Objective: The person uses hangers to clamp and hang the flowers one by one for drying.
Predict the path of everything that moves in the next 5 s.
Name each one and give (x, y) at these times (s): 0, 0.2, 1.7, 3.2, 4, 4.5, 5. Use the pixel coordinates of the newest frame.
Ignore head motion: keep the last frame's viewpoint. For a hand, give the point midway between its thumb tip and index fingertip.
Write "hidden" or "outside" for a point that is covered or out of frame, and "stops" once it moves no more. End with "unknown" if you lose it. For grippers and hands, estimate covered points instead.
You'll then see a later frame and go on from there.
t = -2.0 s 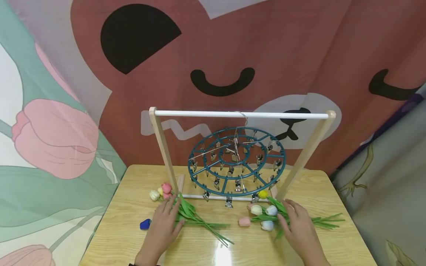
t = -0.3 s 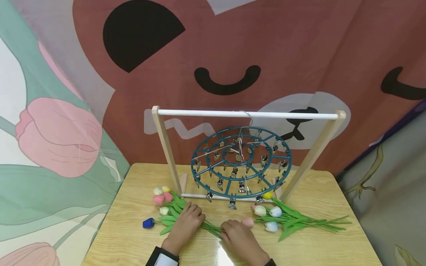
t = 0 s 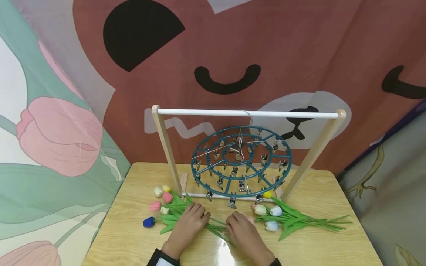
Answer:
pink tulip: (186, 216) (187, 218) (199, 215) (186, 208) (189, 203) (191, 199) (196, 199)
right hand: (228, 228) (231, 229) (221, 239) (222, 215) (204, 194) (208, 196) (210, 196)

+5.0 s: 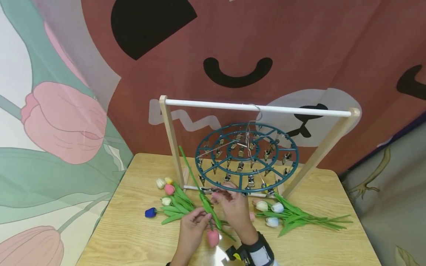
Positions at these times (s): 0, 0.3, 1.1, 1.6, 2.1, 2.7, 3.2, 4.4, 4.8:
pink tulip: (200, 193) (201, 193) (204, 193) (198, 189) (194, 184) (200, 168) stops
white tulip: (192, 212) (192, 212) (192, 212) (192, 212) (192, 212) (192, 212) (193, 213) (193, 214) (202, 214)
left hand: (214, 213) (216, 214) (217, 213) (209, 206) (202, 202) (199, 205) (201, 219) (203, 214) (202, 213)
right hand: (214, 191) (212, 191) (213, 191) (216, 198) (230, 217) (221, 224) (223, 221) (228, 220) (225, 222)

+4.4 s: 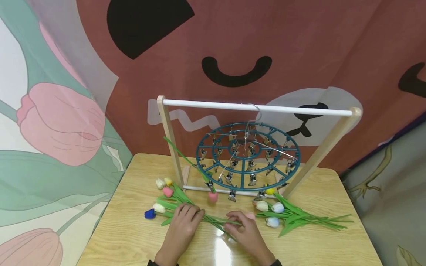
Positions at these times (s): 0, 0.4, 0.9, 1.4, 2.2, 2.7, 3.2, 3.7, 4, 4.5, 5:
white tulip: (192, 215) (202, 215) (202, 215) (201, 207) (196, 206) (196, 203) (197, 197) (199, 194) (200, 194) (201, 194) (196, 190)
left hand: (203, 215) (202, 214) (202, 212) (206, 212) (206, 211) (204, 207) (205, 202) (208, 203) (211, 203) (210, 202) (205, 198)
right hand: (228, 221) (225, 223) (214, 227) (219, 225) (211, 192) (206, 189) (212, 192) (211, 192) (213, 192) (211, 191) (224, 208)

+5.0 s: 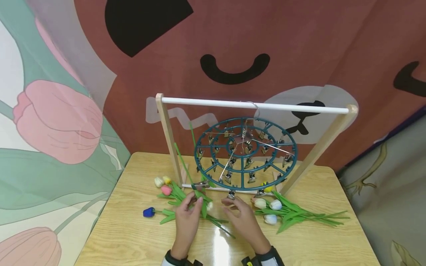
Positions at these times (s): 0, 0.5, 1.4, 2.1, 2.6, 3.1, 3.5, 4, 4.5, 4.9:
white tulip: (194, 188) (199, 186) (197, 173) stops
blue tulip: (185, 214) (185, 214) (185, 214) (187, 216) (195, 219) (199, 217) (196, 210) (197, 205) (196, 200) (202, 199)
left hand: (204, 196) (206, 194) (205, 207) (200, 218) (203, 219) (204, 212) (193, 205) (203, 205) (211, 207) (211, 207)
right hand: (223, 205) (222, 219) (218, 220) (220, 220) (224, 224) (216, 228) (216, 228) (220, 224) (222, 210) (219, 192)

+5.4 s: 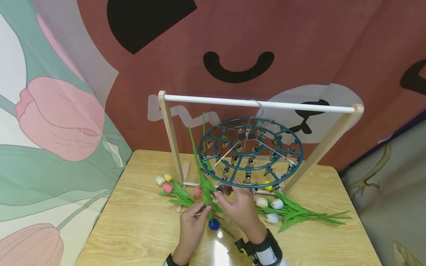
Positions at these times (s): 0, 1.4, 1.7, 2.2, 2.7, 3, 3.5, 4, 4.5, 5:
blue tulip: (206, 193) (209, 192) (206, 191) (202, 187) (204, 183) (208, 180) stops
pink tulip: (194, 206) (194, 206) (194, 206) (194, 206) (194, 206) (194, 206) (195, 213) (200, 219) (209, 220) (206, 212)
left hand: (213, 206) (219, 202) (217, 201) (212, 198) (210, 196) (208, 200) (204, 221) (202, 221) (213, 218) (208, 210)
right hand: (218, 190) (221, 191) (222, 196) (235, 212) (225, 231) (226, 231) (232, 237) (240, 224) (224, 226) (225, 227)

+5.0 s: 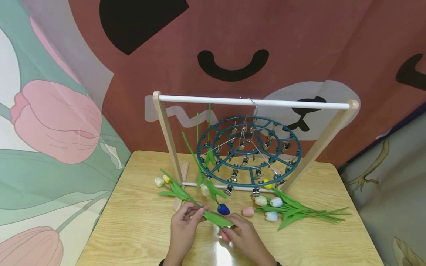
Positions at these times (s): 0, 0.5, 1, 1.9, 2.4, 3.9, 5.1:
pink tulip: (203, 211) (200, 204) (202, 201) (212, 195) (213, 193) (215, 193) (199, 184)
left hand: (205, 209) (213, 208) (217, 208) (221, 205) (222, 203) (224, 205) (206, 197)
right hand: (223, 226) (226, 225) (232, 211) (225, 192) (228, 188) (227, 194) (231, 216)

